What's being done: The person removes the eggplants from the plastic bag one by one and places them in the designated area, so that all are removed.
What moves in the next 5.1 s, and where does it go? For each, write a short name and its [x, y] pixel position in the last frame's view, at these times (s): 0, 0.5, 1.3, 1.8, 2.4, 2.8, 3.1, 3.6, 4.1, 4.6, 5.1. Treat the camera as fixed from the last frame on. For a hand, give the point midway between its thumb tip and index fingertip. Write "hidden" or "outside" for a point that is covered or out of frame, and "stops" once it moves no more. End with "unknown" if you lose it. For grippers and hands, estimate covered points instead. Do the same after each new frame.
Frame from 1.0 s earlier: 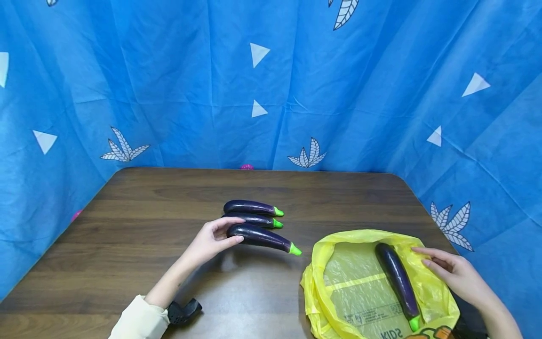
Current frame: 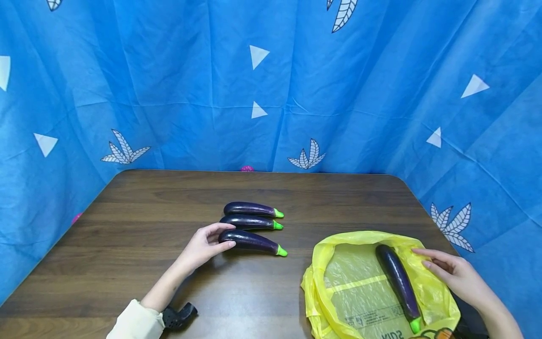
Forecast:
left hand: [233, 238] [229, 238] [227, 238] [223, 238] [225, 240] [225, 238] [230, 234] [259, 230] [328, 238] [400, 256] [413, 265]

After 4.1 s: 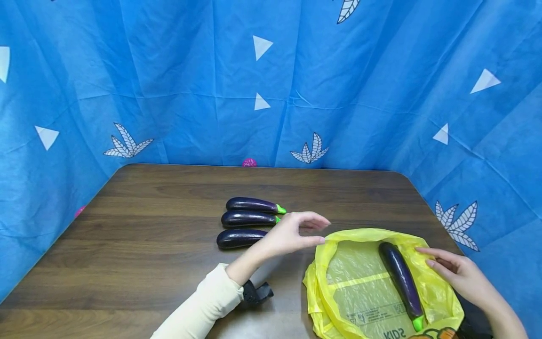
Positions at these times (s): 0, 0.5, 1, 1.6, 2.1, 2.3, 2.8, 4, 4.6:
left hand: [330, 235] [403, 255] [416, 264] [409, 267] [403, 262] [402, 262] [402, 266] stops

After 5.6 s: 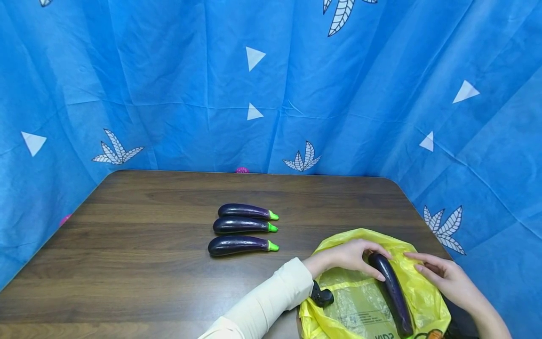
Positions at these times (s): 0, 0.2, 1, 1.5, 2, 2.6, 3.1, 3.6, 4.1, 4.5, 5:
purple eggplant with green stem: [394, 290] [393, 290] [390, 288] [386, 286] [383, 280] [368, 261] [354, 255] [336, 248] [313, 246] [292, 249] [270, 255]
left hand: [391, 272] [390, 271] [386, 267] [381, 266] [374, 258] [352, 240] [335, 236] [314, 230] [292, 231] [268, 238] [244, 247]

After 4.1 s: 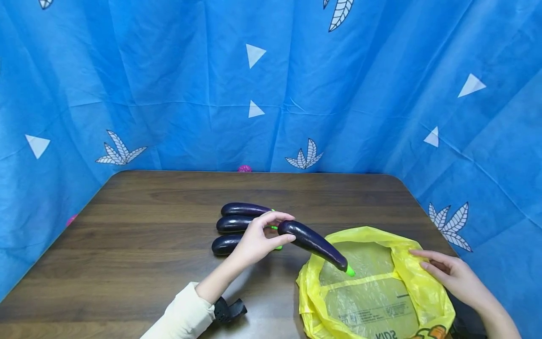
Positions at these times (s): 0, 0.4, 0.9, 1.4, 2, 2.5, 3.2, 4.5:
purple eggplant with green stem: [316, 244] [294, 247] [272, 253] [255, 257] [247, 257] [246, 262] stops
left hand: [293, 230] [270, 237] [246, 246] [229, 255] [223, 258] [222, 263] [220, 265] unknown

